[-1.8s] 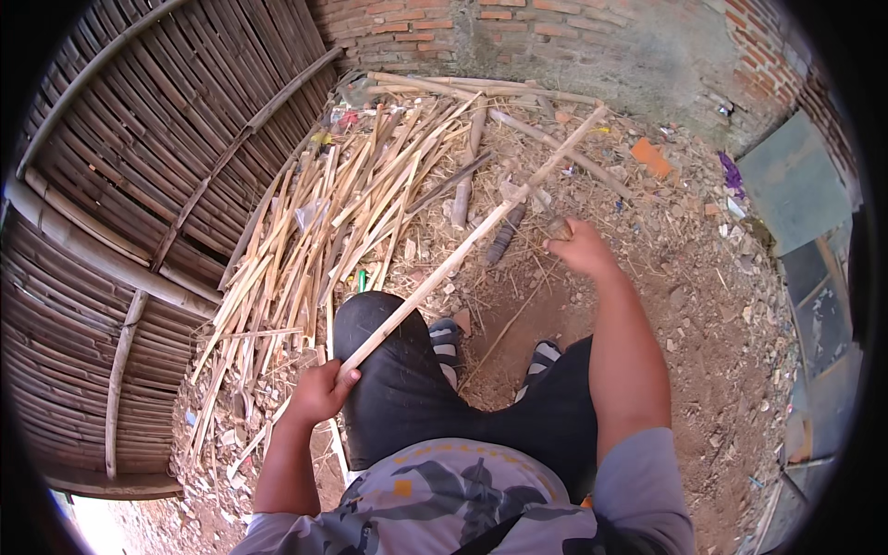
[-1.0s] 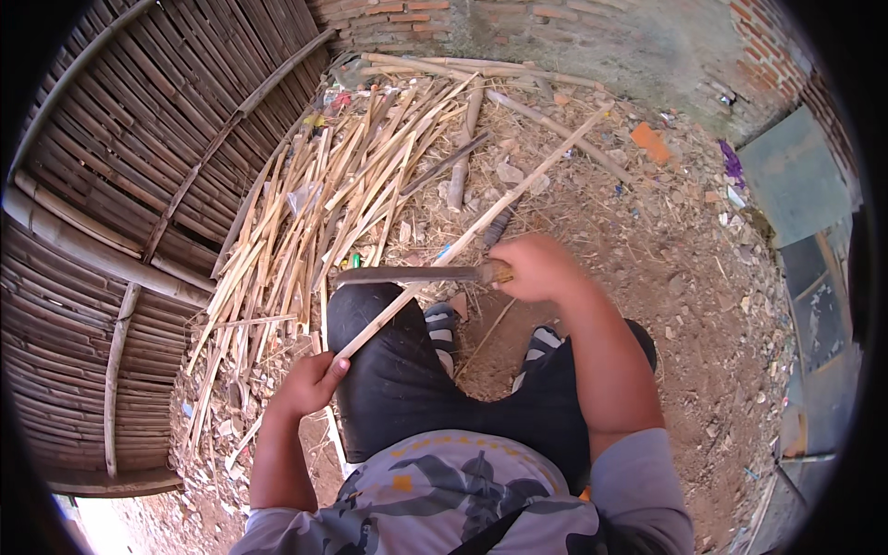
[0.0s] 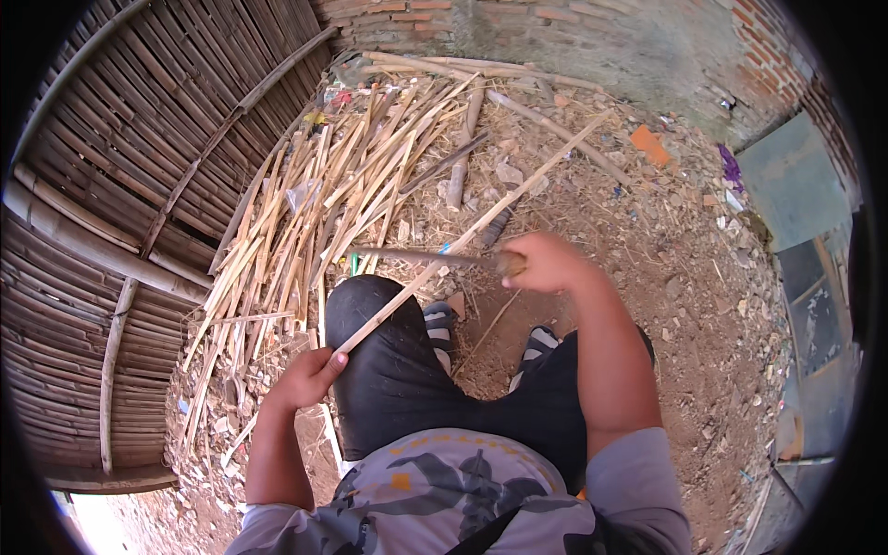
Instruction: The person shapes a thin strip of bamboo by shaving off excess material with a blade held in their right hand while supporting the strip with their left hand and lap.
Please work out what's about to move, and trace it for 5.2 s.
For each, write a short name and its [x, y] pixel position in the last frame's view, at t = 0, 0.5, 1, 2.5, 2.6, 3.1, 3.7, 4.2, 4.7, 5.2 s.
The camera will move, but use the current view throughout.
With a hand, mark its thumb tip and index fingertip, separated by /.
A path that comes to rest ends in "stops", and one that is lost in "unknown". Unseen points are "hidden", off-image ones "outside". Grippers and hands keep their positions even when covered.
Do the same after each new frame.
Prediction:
machete with wooden handle: [437, 257] [436, 260] [432, 266] [461, 223] [434, 261] [428, 269] [451, 230] [445, 241] [454, 228] [486, 206]
left hand: [343, 356]/[334, 372] [349, 360]/[330, 376] [351, 363]/[330, 376] [356, 361]/[333, 372] [354, 362]/[331, 373] [354, 362]/[332, 372] [352, 366]/[331, 374] [351, 362]/[330, 371] [328, 384]/[309, 398] [327, 382]/[310, 396]
right hand: [510, 276]/[515, 258] [506, 287]/[510, 263] [510, 287]/[510, 266] [518, 266]/[525, 254] [513, 271]/[517, 255] [512, 269]/[511, 257] [514, 263]/[519, 245] [520, 267]/[519, 250] [526, 257]/[528, 242] [556, 241]/[555, 227]

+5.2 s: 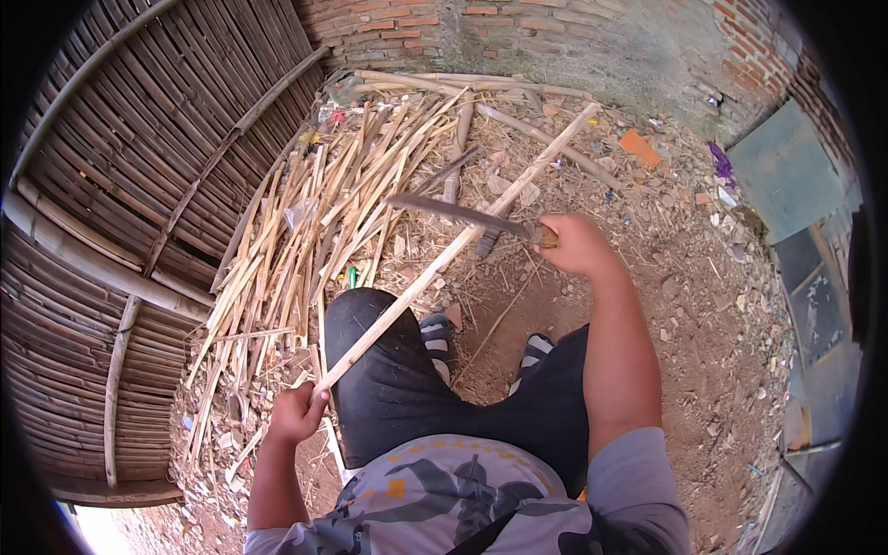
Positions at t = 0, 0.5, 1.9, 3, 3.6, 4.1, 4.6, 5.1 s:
long thin bamboo strip: [461, 241] [465, 245] [472, 269] [464, 258] [461, 253] [453, 245] stops
machete with wooden handle: [476, 218] [481, 223] [504, 229] [437, 248] [461, 228] [459, 221] [513, 176] [521, 180]
right hand: [545, 248]/[544, 235] [548, 252]/[551, 237] [538, 266]/[537, 250] [511, 271]/[511, 259] [522, 267]/[522, 258] [524, 255]/[525, 246] [552, 233]/[555, 223] [547, 230]/[546, 220]

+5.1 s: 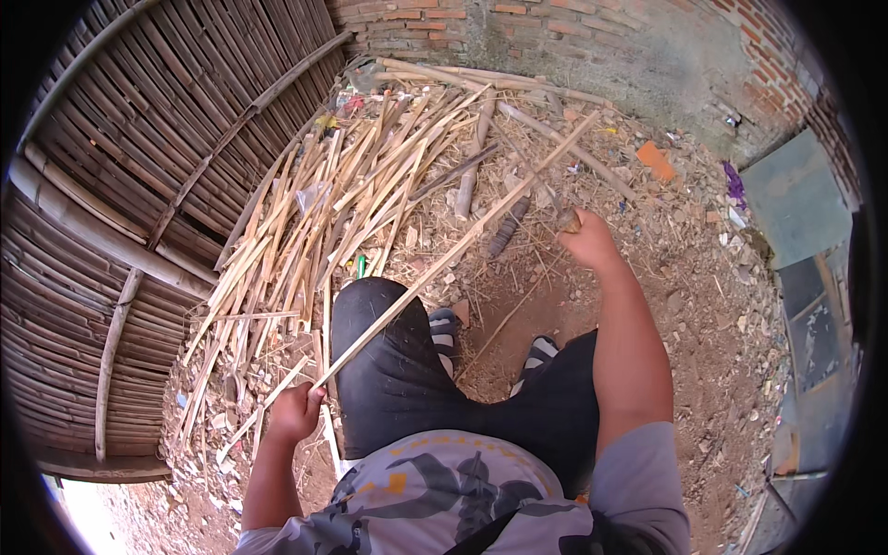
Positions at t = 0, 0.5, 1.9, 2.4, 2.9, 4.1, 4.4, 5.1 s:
long thin bamboo strip: [462, 244] [473, 249] [481, 254] [476, 255] [477, 251] [470, 247] [464, 251] [467, 256]
machete with wooden handle: [538, 180] [533, 207] [501, 207] [506, 216] [563, 180] [463, 228] [505, 196] [561, 186]
right hand: [560, 233]/[560, 222] [566, 249]/[568, 241] [562, 247]/[566, 234] [563, 248]/[562, 231] [600, 242]/[602, 225] [525, 267]/[534, 250] [551, 250]/[551, 235] [577, 243]/[578, 228]

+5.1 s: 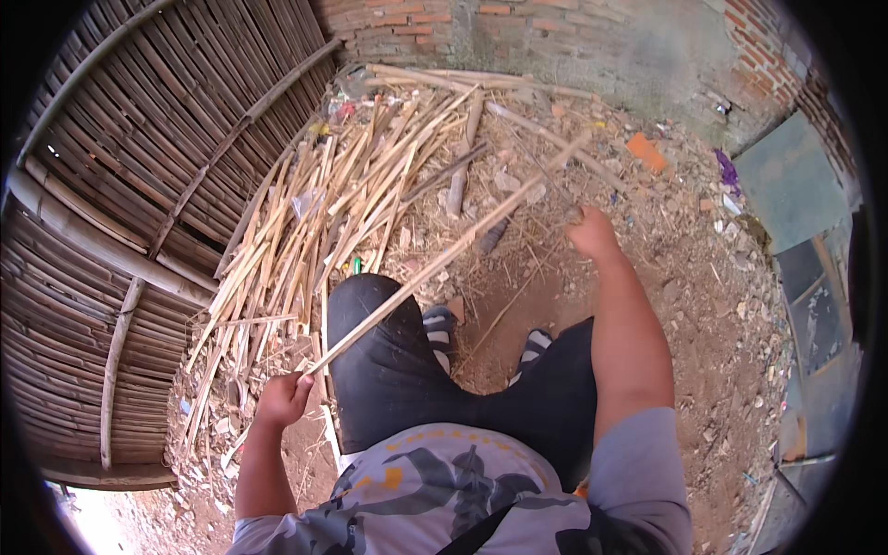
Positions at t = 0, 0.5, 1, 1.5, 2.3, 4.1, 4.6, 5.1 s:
long thin bamboo strip: [457, 250] [465, 242] [465, 242] [483, 248] [469, 253] [509, 237] [503, 241] [500, 241]
machete with wooden handle: [547, 176] [525, 177] [552, 159] [564, 151] [559, 164] [585, 172] [578, 173] [571, 170]
right hand: [565, 231]/[566, 217] [585, 227]/[581, 214] [586, 220]/[589, 205] [615, 217]/[617, 200] [596, 227]/[604, 216] [519, 213]/[523, 215] [513, 218]/[514, 218] [506, 221]/[511, 220]

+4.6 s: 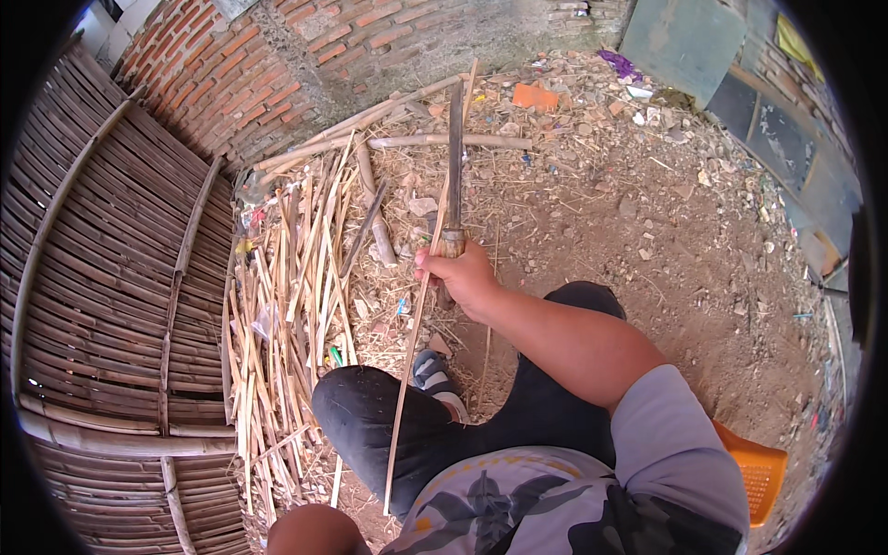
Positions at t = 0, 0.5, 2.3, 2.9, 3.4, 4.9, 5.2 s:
long thin bamboo strip: [423, 283] [420, 284] [386, 301] [392, 316] [385, 314] [396, 297] [389, 294]
machete with wooden handle: [455, 178] [447, 179] [389, 340] [396, 303] [370, 347] [381, 332] [366, 342]
right hand: [419, 258]/[422, 255] [414, 264]/[419, 260] [444, 343]/[437, 325] [442, 319]/[442, 304] [439, 349]/[429, 327] [434, 330]/[436, 313] [433, 337]/[434, 320]

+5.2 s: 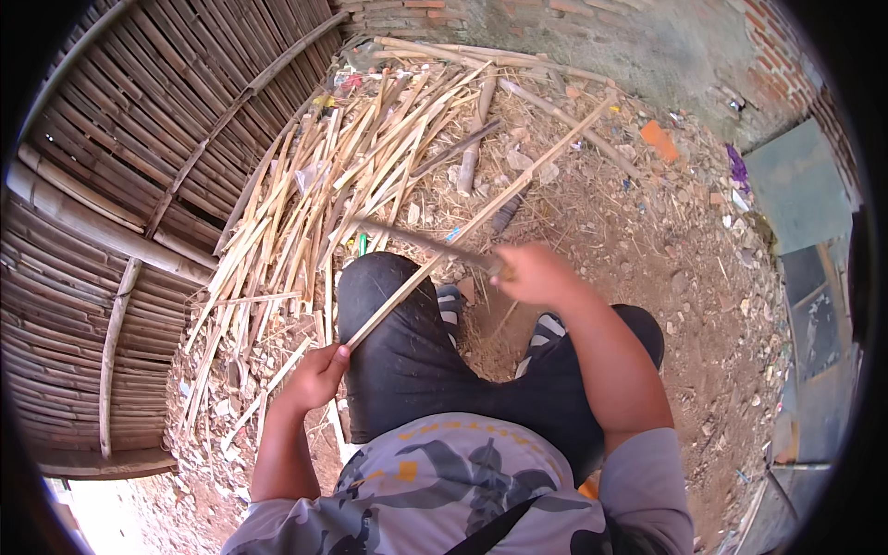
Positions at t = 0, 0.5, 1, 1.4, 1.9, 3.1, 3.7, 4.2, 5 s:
machete with wooden handle: [433, 246] [436, 248] [426, 261] [471, 206] [495, 210] [486, 241] [532, 190] [478, 206] [428, 282]
right hand: [499, 279]/[508, 265] [504, 279]/[510, 269] [495, 292]/[498, 277] [513, 258]/[515, 245] [518, 254]/[529, 245] [519, 271]/[527, 253] [544, 245]/[554, 237] [518, 258]/[528, 245] [501, 306]/[508, 279]

